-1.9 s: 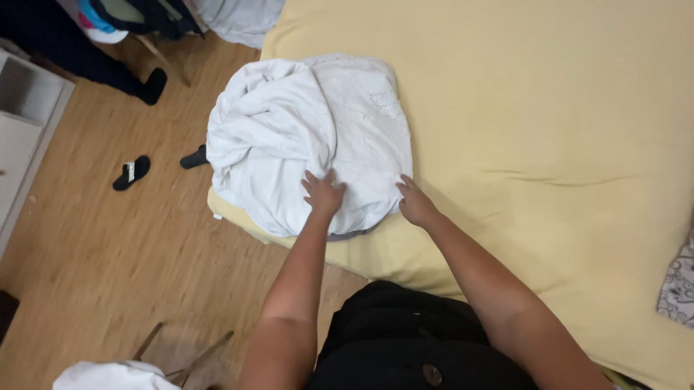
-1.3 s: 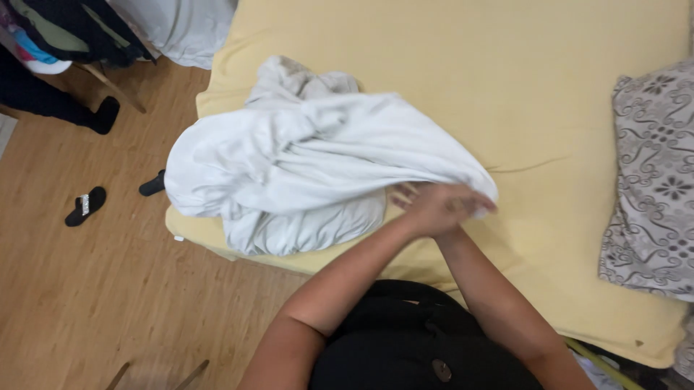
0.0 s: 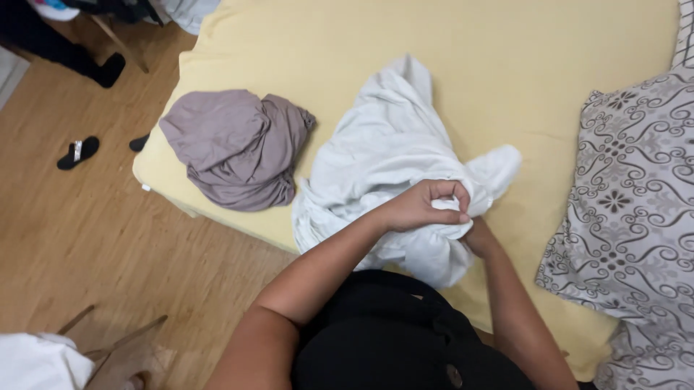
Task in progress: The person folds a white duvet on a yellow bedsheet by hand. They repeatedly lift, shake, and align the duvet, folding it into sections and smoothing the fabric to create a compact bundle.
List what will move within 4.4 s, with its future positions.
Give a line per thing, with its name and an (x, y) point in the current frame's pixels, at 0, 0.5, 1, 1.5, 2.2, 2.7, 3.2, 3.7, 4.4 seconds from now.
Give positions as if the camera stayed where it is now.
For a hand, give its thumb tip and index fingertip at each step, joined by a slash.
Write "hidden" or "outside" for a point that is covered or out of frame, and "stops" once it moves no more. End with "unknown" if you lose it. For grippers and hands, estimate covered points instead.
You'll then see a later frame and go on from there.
white duvet: (390, 173) (473, 154) (459, 176) (453, 189) (498, 131) (458, 171) (449, 168) (452, 165) (474, 168)
left hand: (464, 219)/(461, 212) (432, 148)/(409, 98) (416, 216)/(412, 193) (439, 263)/(440, 239) (380, 36)/(406, 27) (411, 189)/(385, 154) (451, 188)/(448, 186) (373, 135)/(387, 145) (441, 209)/(454, 207)
right hand: (446, 217)/(445, 200) (544, 155)/(604, 137) (447, 237)/(448, 227) (488, 246)/(483, 239) (667, 246)/outside (474, 234)/(497, 216) (410, 231)/(428, 203) (443, 226)/(440, 226) (483, 205)/(460, 208)

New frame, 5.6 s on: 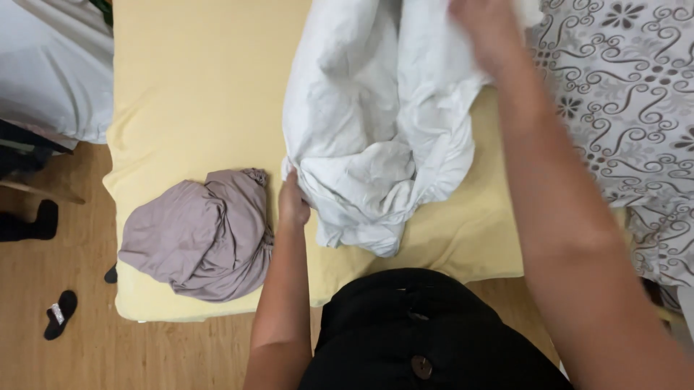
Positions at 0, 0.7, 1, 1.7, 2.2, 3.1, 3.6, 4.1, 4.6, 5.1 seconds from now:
white duvet: (380, 119) (370, 120) (365, 113) (359, 108) (397, 115) (388, 125) (393, 140) (387, 155) (380, 161) (375, 164)
left hand: (294, 168)/(308, 162) (377, 216)/(374, 194) (370, 217)/(367, 193) (397, 221)/(387, 202) (369, 173)/(372, 157) (402, 224)/(390, 179) (413, 225)/(412, 212) (372, 240)/(381, 224) (289, 241)/(281, 232) (379, 253)/(377, 220)
right hand: (454, 6)/(459, 3) (411, 218)/(398, 193) (394, 202)/(396, 189) (400, 217)/(397, 193) (533, 146)/(556, 152) (496, 198)/(487, 184) (491, 217)/(520, 194) (431, 252)/(413, 228) (509, 197)/(520, 188) (409, 243)/(391, 216)

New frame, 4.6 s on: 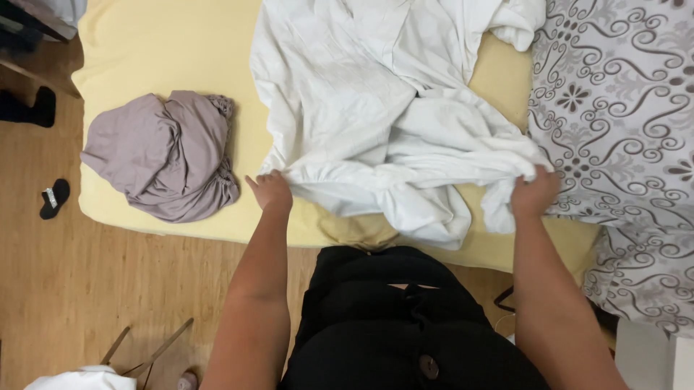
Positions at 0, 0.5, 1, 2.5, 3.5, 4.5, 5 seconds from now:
white duvet: (390, 114) (385, 116) (394, 95) (401, 101) (404, 112) (402, 112) (402, 97)
left hand: (280, 185)/(273, 175) (371, 212)/(375, 178) (281, 139)/(281, 132) (365, 181)/(371, 175) (312, 158)/(296, 139) (356, 143)/(364, 131) (271, 60)/(288, 48)
right hand: (521, 176)/(535, 168) (404, 209)/(391, 177) (517, 160)/(516, 139) (416, 199)/(408, 184) (461, 184)/(467, 173) (412, 156)/(403, 124) (410, 132)/(417, 109)

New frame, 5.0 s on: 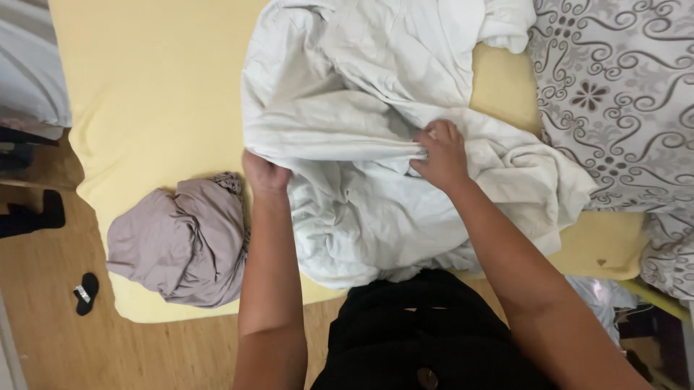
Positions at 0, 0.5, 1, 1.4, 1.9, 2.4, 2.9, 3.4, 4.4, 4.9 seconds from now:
white duvet: (396, 135) (394, 138) (402, 135) (397, 143) (388, 134) (366, 139) (358, 141) (360, 146) (356, 127) (341, 121)
left hand: (258, 131)/(272, 115) (369, 194)/(371, 167) (357, 225)/(344, 209) (366, 203)/(361, 190) (397, 184)/(384, 165) (319, 168)/(329, 175) (302, 206)/(280, 217) (409, 221)/(412, 173) (380, 206)/(385, 178) (364, 217)/(369, 199)
right hand: (413, 165)/(415, 142) (401, 245)/(391, 233) (461, 167)/(479, 135) (471, 189)/(482, 163) (452, 193)/(455, 173) (415, 200)/(407, 173) (437, 211)/(442, 192) (415, 210)/(410, 197) (462, 144)/(464, 125) (440, 128)/(452, 109)

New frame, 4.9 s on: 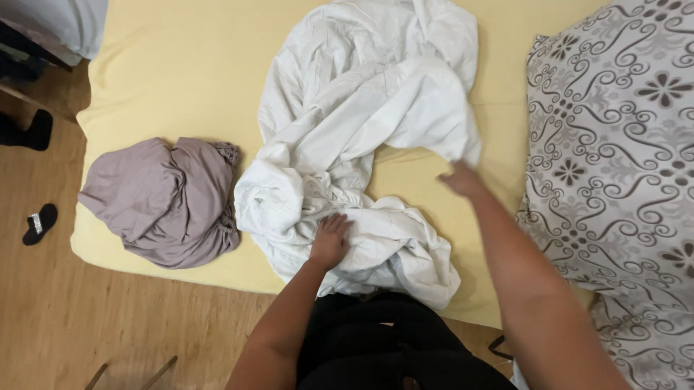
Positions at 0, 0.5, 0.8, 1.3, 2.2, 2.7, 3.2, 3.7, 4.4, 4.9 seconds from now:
white duvet: (347, 146) (355, 158) (360, 166) (349, 176) (400, 188) (402, 151) (372, 144) (368, 159) (360, 166) (395, 162)
left hand: (345, 242)/(354, 226) (368, 232)/(375, 222) (363, 224)/(373, 215) (361, 230)/(356, 211) (354, 171)/(326, 142) (278, 47)/(299, 36) (377, 235)/(375, 212) (369, 223)/(361, 186) (271, 228)/(263, 206) (303, 202)/(302, 186)
right hand: (437, 177)/(453, 162) (398, 225)/(398, 227) (431, 191)/(436, 182) (383, 211)/(377, 216) (542, 219)/(545, 180) (639, 122)/(623, 73) (423, 255)/(446, 228) (401, 202)/(391, 192) (371, 257)/(388, 225) (464, 189)/(457, 180)

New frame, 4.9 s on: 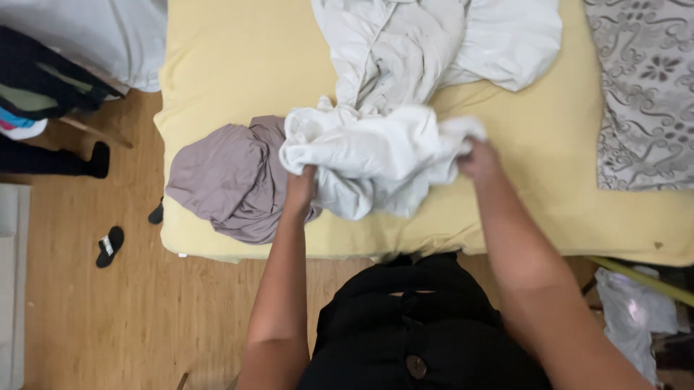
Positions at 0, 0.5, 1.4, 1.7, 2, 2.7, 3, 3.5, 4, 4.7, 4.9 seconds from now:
white duvet: (390, 114) (460, 77) (378, 104) (368, 109) (355, 107) (348, 103) (352, 110) (381, 99) (386, 110) stops
left hand: (309, 162)/(306, 150) (349, 118)/(344, 106) (373, 183)/(367, 170) (324, 187)/(319, 175) (324, 165)/(308, 147) (406, 181)/(419, 168) (398, 196)/(412, 185) (382, 131)/(388, 124) (443, 158)/(440, 158) (368, 173)/(354, 157) (378, 212)/(350, 178)
right hand: (464, 131)/(456, 126) (617, 82)/(686, 50) (439, 165)/(440, 162) (416, 157)/(408, 155) (415, 152)/(407, 141) (433, 158)/(424, 152) (406, 154)/(392, 159) (533, 76)/(492, 56) (459, 162)/(446, 158) (570, 79)/(603, 54) (459, 153)/(484, 121)

